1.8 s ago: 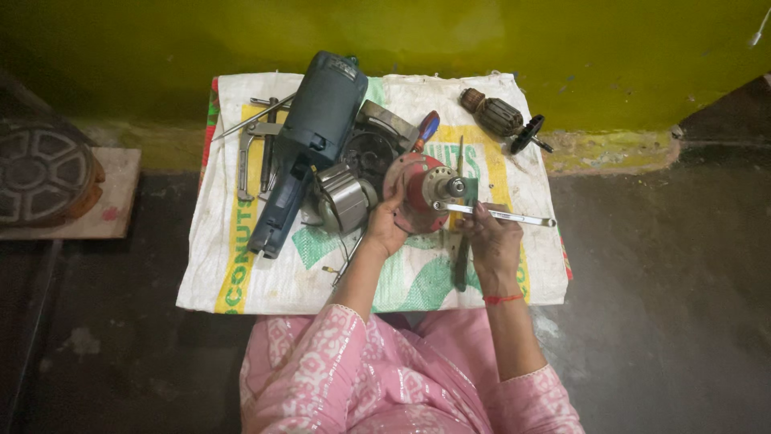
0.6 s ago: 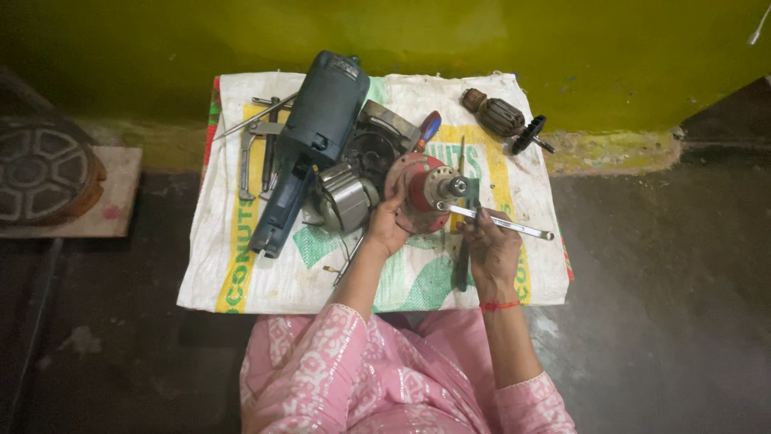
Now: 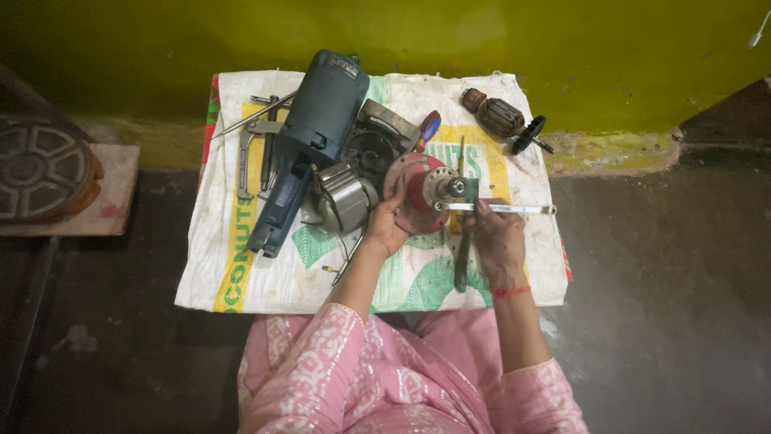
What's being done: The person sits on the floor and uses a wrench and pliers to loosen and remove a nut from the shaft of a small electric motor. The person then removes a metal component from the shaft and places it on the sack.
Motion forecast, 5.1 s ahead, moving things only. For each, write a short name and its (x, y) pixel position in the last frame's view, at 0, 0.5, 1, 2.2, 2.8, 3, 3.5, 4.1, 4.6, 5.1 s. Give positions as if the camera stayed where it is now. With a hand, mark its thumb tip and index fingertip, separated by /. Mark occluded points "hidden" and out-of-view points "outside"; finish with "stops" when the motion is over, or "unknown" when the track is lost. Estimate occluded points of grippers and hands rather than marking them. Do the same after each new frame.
silver ring wrench: (496, 207) (505, 188) (494, 220) (503, 219) (493, 226) (496, 205) (509, 198) (494, 222) (501, 184) (507, 215)
right hand: (482, 203)/(479, 203) (488, 196)/(488, 194) (484, 213)/(482, 211) (489, 215)/(489, 212) (481, 218)/(479, 216) (481, 203)/(479, 202) (498, 192)/(495, 192) (484, 214)/(481, 211) (480, 193)/(481, 194) (495, 210)/(494, 212)

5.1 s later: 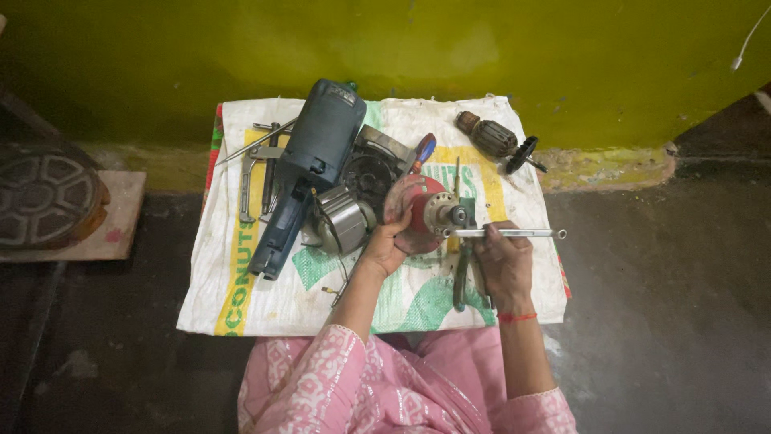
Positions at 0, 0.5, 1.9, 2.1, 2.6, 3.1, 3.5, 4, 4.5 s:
right hand: (492, 228)/(490, 229) (492, 225)/(487, 238) (429, 238)/(466, 198) (430, 238)/(464, 196) (428, 241)/(462, 197) (430, 241)/(474, 196) (443, 231)/(453, 233) stops

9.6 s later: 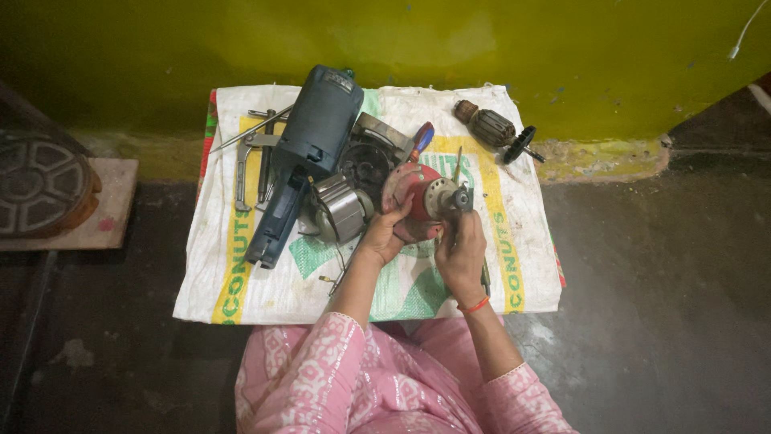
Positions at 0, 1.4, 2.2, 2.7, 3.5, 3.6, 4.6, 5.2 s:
left hand: (407, 198)/(414, 184) (407, 198)/(414, 180) (412, 201)/(415, 178) (413, 205)/(413, 182) (409, 199)/(421, 187) (410, 198)/(422, 185) (406, 200)/(414, 184) (387, 185)/(420, 178)
right hand: (446, 221)/(449, 213) (434, 221)/(450, 174) (439, 226)/(450, 177) (440, 226)/(443, 176) (454, 211)/(467, 186) (456, 209)/(468, 186) (454, 207)/(462, 190) (430, 215)/(494, 175)

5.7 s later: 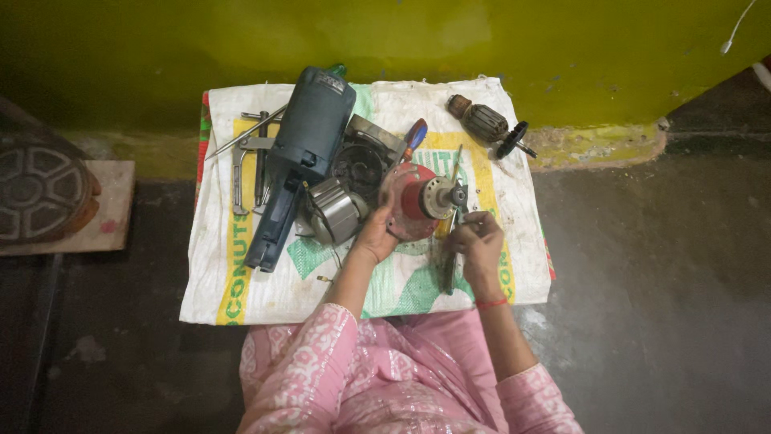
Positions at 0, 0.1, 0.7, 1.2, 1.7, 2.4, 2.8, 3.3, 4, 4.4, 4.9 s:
left hand: (388, 192)/(408, 186) (398, 201)/(408, 190) (402, 202)/(403, 177) (405, 204)/(406, 178) (405, 204)/(404, 173) (403, 203)/(397, 191) (407, 202)/(395, 189) (406, 203)/(392, 182) (398, 206)/(395, 183) (386, 205)/(397, 187) (384, 208)/(396, 197)
right hand: (460, 229)/(466, 221) (473, 223)/(479, 218) (422, 222)/(422, 173) (428, 219)/(434, 178) (432, 221)/(436, 178) (442, 221)/(439, 176) (443, 228)/(444, 183) (439, 226)/(442, 180) (426, 238)/(442, 188) (419, 236)/(465, 177) (417, 228)/(446, 189)

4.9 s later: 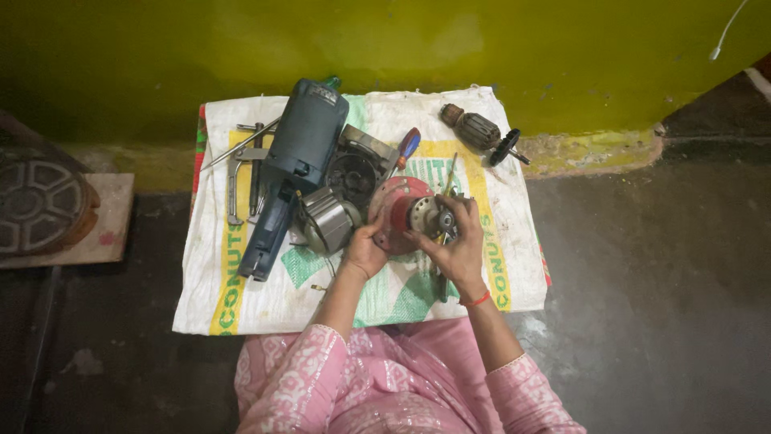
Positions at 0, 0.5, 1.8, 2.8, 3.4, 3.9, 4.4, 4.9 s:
red flanged motor housing with metal hub and shaft: (408, 215) (408, 215) (404, 215) (410, 199) (416, 203) (415, 202) (410, 204) (407, 205)
left hand: (380, 215)/(392, 205) (381, 213)/(397, 204) (394, 213)/(397, 190) (403, 182)/(397, 175) (410, 189)/(396, 183) (406, 188)/(390, 189) (403, 188)/(387, 185) (399, 189)/(394, 183)
right hand: (410, 235)/(439, 196) (409, 240)/(437, 200) (424, 246)/(429, 201) (428, 227)/(434, 184) (432, 231)/(442, 190) (430, 230)/(439, 187) (422, 238)/(434, 188) (416, 232)/(437, 197)

